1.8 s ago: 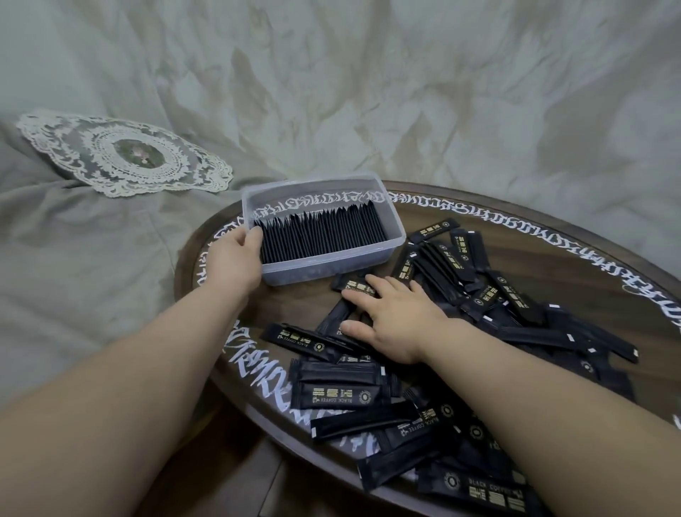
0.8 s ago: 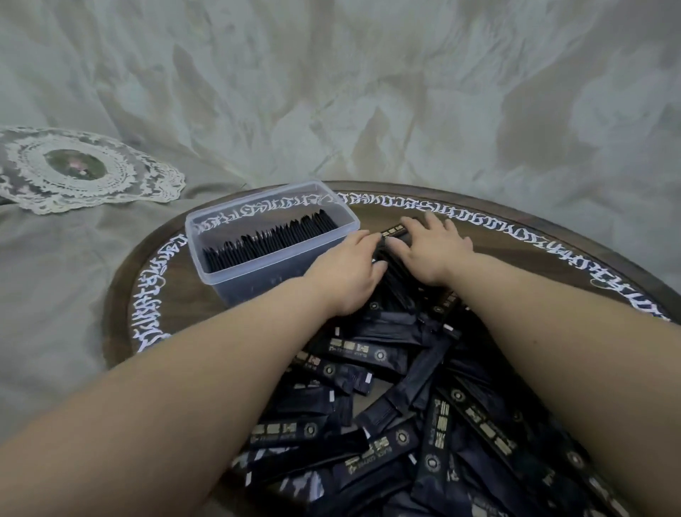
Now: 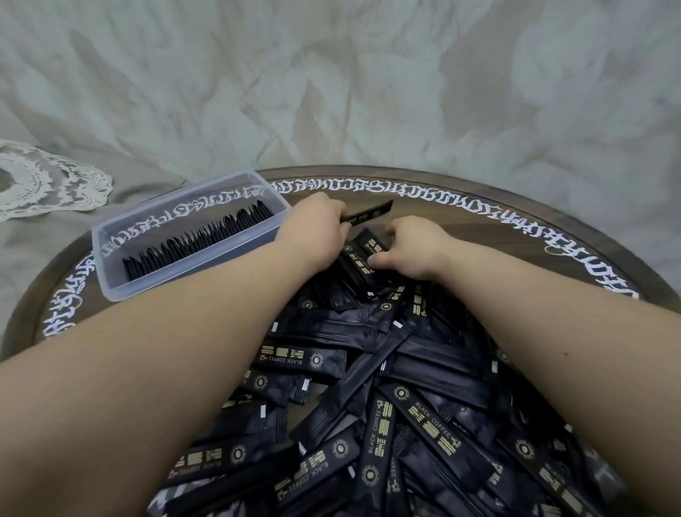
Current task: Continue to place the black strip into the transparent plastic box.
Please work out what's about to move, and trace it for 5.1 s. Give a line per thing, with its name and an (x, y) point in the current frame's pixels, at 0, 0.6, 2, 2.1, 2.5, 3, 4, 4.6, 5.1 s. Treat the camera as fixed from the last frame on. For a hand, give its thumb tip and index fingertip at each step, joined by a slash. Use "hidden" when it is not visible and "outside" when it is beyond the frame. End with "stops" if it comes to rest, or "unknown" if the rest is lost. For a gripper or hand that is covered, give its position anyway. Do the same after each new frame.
transparent plastic box: (191, 237) (191, 237) (191, 237) (191, 237) (191, 237) (191, 237) (181, 263) stops
thin bunch of black sachets: (349, 219) (286, 274) (202, 169) (154, 156) (153, 205) (111, 155) (137, 201) (121, 176) (149, 204)
small bunch of black sachets: (375, 249) (352, 251) (298, 152) (252, 136) (209, 178) (213, 246) stops
left hand: (348, 216)/(346, 213) (317, 273)/(273, 301) (213, 157)/(200, 146) (164, 144)/(144, 133) (153, 183)/(127, 173) (108, 130)/(79, 106) (145, 189)/(119, 169) (122, 159)/(98, 134) (169, 198)/(156, 181)
right hand: (365, 259)/(387, 246) (327, 265)/(378, 265) (298, 182)/(308, 184) (256, 170)/(263, 169) (207, 199)/(222, 180) (198, 202)/(234, 171) (215, 276)/(262, 254) stops

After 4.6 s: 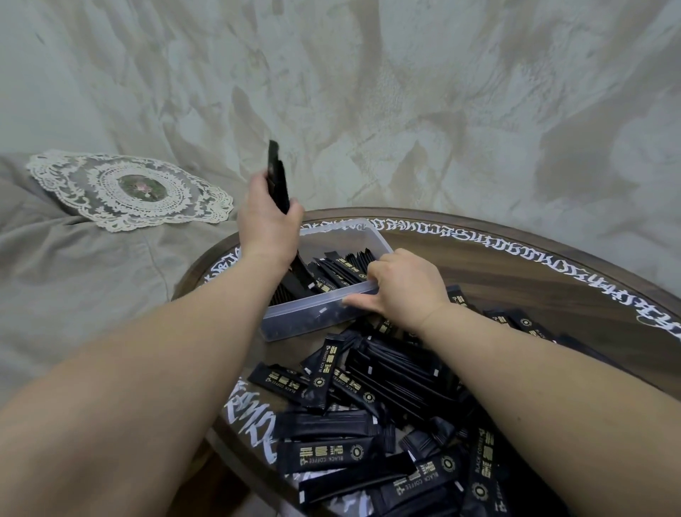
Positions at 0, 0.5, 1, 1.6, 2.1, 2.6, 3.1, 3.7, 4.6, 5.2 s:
transparent plastic box: (317, 279) (317, 279) (318, 280) (318, 286) (318, 286) (310, 282) (305, 290) (319, 293) stops
thin bunch of black sachets: (282, 208) (297, 231) (299, 257) (281, 283) (281, 283) hidden hidden hidden hidden hidden
thick stack of black sachets: (402, 371) (402, 371) (402, 371) (402, 371) (385, 352) (381, 312) (384, 231) (357, 277) (351, 290) (356, 294)
loose bunch of black sachets: hidden hidden hidden (340, 425) (340, 425) (340, 425) (340, 425) (340, 425) (328, 436) (368, 386)
left hand: (289, 197)/(274, 176) (315, 229)/(304, 214) (322, 265)/(274, 237) (336, 390)/(305, 340) (338, 380)/(322, 338) (272, 273)/(230, 255) (244, 310)/(232, 292) (239, 315)/(233, 293) (253, 333)/(253, 306) (249, 334)/(252, 303)
right hand: (339, 296)/(372, 284) (339, 297)/(375, 285) (343, 298)/(374, 284) (377, 387)/(410, 326) (383, 376)/(398, 341) (376, 335)/(383, 311) (366, 250)/(373, 234) (326, 295)/(368, 262) (308, 493)/(303, 396) (362, 418)/(365, 382)

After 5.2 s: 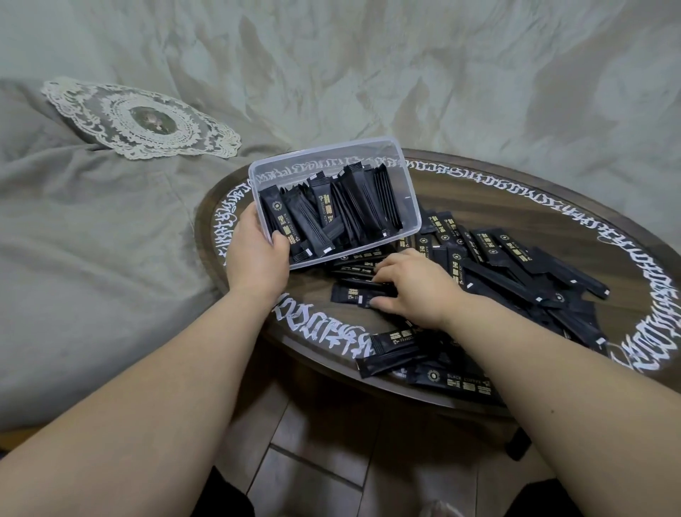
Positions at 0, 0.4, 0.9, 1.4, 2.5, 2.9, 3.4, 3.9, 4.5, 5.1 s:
transparent plastic box: (335, 204) (326, 199) (313, 195) (328, 198) (327, 205) (341, 204) (339, 204) (337, 207) (353, 222) (359, 223)
thick stack of black sachets: (364, 200) (352, 195) (339, 190) (355, 194) hidden hidden hidden hidden hidden hidden
loose bunch of black sachets: (370, 284) (367, 276) (371, 288) (383, 275) (400, 134) (365, 173) (356, 187) (358, 202) (369, 226) (405, 211)
left hand: (273, 233)/(274, 209) (261, 229)/(256, 205) (253, 227)/(245, 204) (264, 229)/(256, 203) (277, 233)/(264, 199) (276, 234)/(264, 197) (277, 233)/(263, 196) (271, 233)/(263, 201) (285, 251)/(275, 216) (290, 248)/(275, 210)
right hand: (366, 301)/(367, 279) (355, 302)/(367, 260) (359, 319)/(364, 256) (374, 292)/(379, 265) (386, 127)/(387, 128) (357, 166)/(370, 163) (340, 199)/(388, 161) (369, 212)/(391, 211) (378, 254)/(377, 218) (451, 215)/(451, 219)

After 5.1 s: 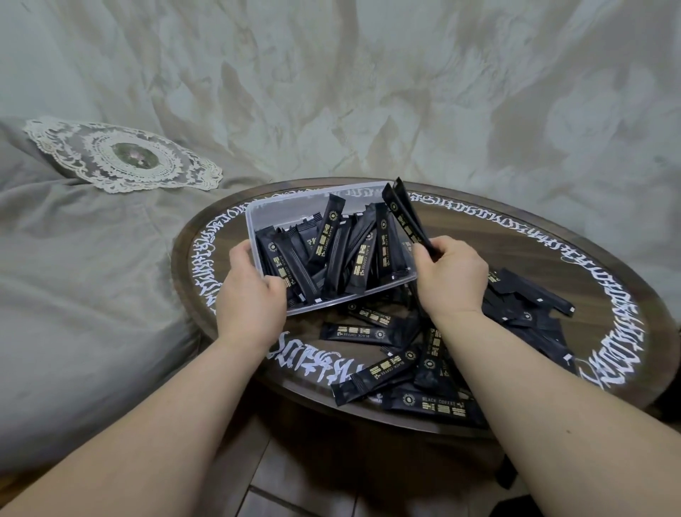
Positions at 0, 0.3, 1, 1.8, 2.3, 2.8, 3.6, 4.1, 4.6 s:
loose bunch of black sachets: (378, 237) (366, 243) (360, 243) (362, 242) hidden hidden hidden hidden hidden
left hand: (264, 276)/(250, 239) (264, 279)/(251, 239) (274, 262)/(258, 252) (274, 261)/(257, 252) (276, 261)/(257, 253) (280, 261)/(260, 256) stops
right hand: (419, 240)/(421, 243) (394, 253)/(409, 245) (358, 249)/(372, 248) (389, 254)/(396, 265) (361, 260)/(364, 256) (320, 277)/(313, 263) (314, 255)/(310, 257) (337, 230)/(336, 231) (333, 257)/(362, 247)

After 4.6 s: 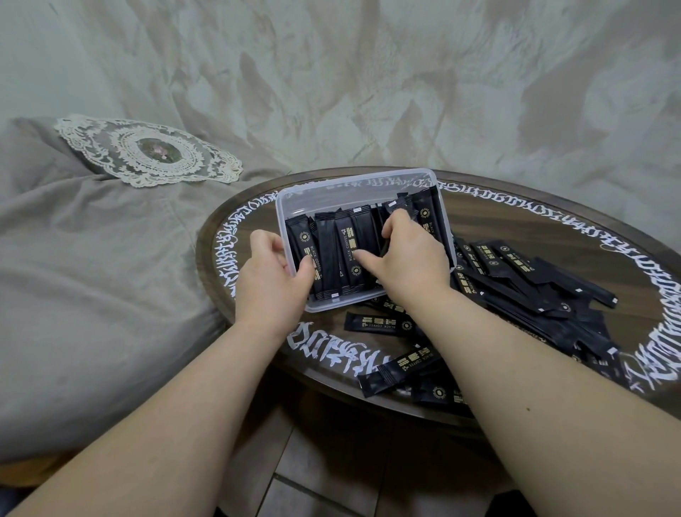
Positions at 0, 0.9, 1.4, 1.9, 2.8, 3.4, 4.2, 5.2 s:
left hand: (307, 253)/(285, 248) (299, 256)/(282, 256) (301, 258)/(284, 256) (304, 259)/(286, 256) (301, 259)/(281, 263) (302, 247)/(284, 237) (298, 248)/(263, 196) (301, 258)/(261, 201)
right hand: (357, 246)/(387, 235) (344, 263)/(362, 229) (347, 261)/(358, 246) (336, 263)/(353, 240) (328, 260)/(337, 267) (299, 285)/(332, 259) (314, 276)/(323, 270) (359, 256)/(373, 248)

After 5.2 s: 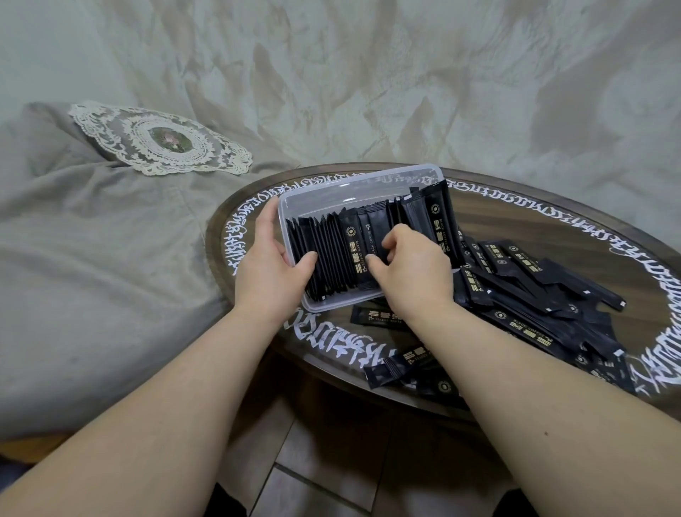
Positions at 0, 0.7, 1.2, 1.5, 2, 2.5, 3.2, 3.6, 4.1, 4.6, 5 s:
left hand: (311, 250)/(274, 191) (312, 249)/(278, 191) (311, 251)/(278, 190) (309, 252)/(276, 191) (313, 251)/(278, 191) (313, 251)/(279, 191) (314, 251)/(278, 191) (312, 252)/(275, 192) (313, 252)/(278, 194) (326, 248)/(270, 190) (327, 248)/(272, 190)
right hand: (368, 249)/(383, 243) (348, 261)/(379, 239) (345, 263)/(363, 244) (325, 268)/(344, 271) (337, 247)/(345, 256) (346, 256)/(354, 272) (350, 248)/(356, 252) (335, 255)/(342, 268) (320, 263)/(332, 261) (324, 276)/(330, 261) (404, 235)/(427, 224)

